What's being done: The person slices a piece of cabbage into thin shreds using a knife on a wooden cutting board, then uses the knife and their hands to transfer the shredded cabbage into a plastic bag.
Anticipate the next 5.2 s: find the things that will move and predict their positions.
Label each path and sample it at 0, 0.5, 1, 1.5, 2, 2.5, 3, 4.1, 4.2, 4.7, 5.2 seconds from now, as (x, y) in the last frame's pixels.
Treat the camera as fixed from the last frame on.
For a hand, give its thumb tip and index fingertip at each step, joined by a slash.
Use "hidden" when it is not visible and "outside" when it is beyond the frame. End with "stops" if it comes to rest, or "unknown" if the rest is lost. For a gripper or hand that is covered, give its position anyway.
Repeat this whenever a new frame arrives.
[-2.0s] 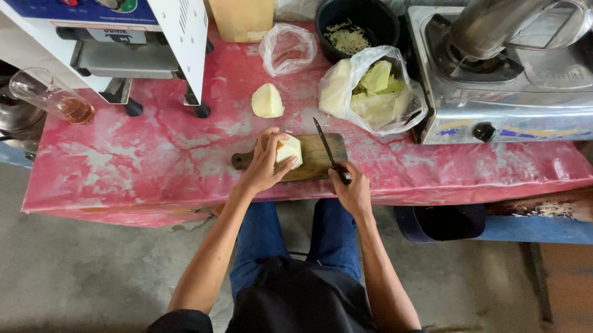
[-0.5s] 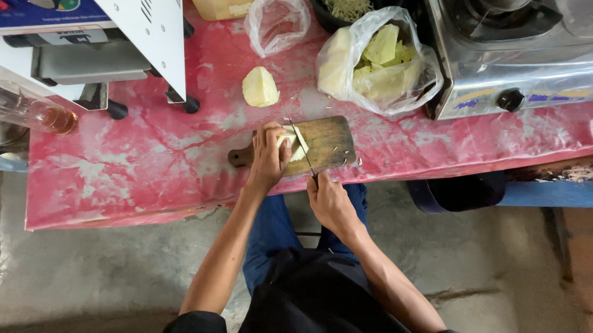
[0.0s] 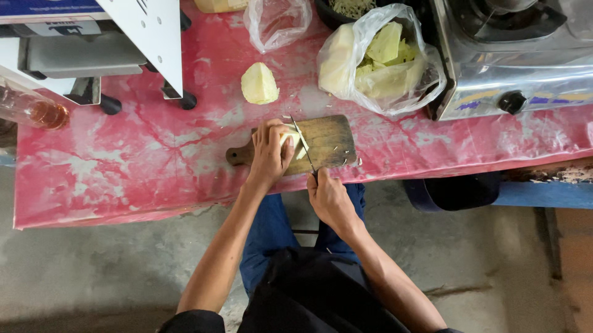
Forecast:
black-handled kitchen knife: (309, 160) (308, 158) (306, 155) (316, 167) (327, 161) (319, 157) (329, 156) (340, 169) (342, 171) (349, 173) (351, 174)
pale cabbage wedge: (290, 143) (291, 143) (288, 143) (291, 145) (291, 147) (292, 145) (292, 145) (277, 147) (277, 147) (277, 147) (288, 144)
left hand: (291, 140)/(286, 129) (294, 141)/(289, 130) (290, 140)/(286, 129) (293, 142)/(288, 128) (291, 142)/(287, 129) (288, 143)/(286, 131) (285, 143)/(280, 133) (340, 171)/(336, 159) (341, 170)/(337, 158) (338, 146)/(334, 139) (303, 141)/(304, 123)
right hand: (309, 175)/(321, 181) (310, 171)/(320, 177) (308, 169)/(319, 173) (317, 183)/(328, 186) (328, 179)/(337, 182) (320, 179)/(328, 176) (331, 175)/(332, 188) (337, 182)/(348, 179) (338, 185)/(349, 183) (354, 198)/(362, 194) (357, 196)/(347, 203)

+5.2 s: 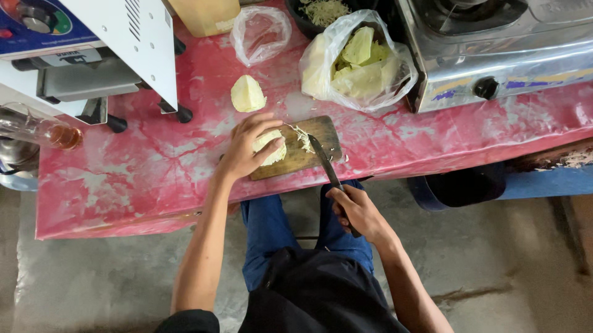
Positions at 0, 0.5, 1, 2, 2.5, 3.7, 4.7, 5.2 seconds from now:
black-handled kitchen knife: (329, 170) (333, 176) (347, 172) (295, 161) (295, 162) (296, 167) (297, 163) (303, 158)
left hand: (279, 142)/(280, 126) (320, 163)/(320, 148) (296, 143)/(292, 126) (276, 151)/(262, 137) (278, 153)/(265, 139) stops
right hand: (335, 190)/(328, 199) (339, 199)/(345, 191) (351, 197)/(354, 203) (299, 179)/(305, 194) (298, 180)/(308, 191) (298, 183)/(308, 190) (300, 178)/(312, 183) (304, 174)/(315, 179)

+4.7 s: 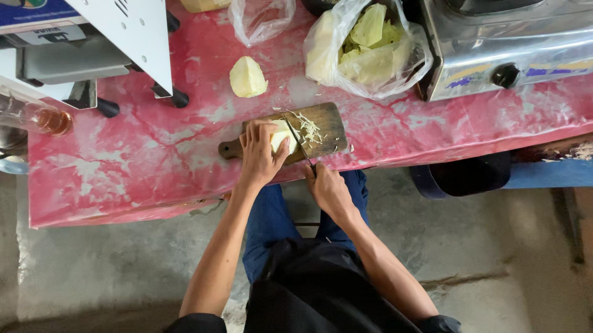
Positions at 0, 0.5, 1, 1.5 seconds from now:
black-handled kitchen knife: (303, 152) (309, 146) (315, 145) (308, 150)

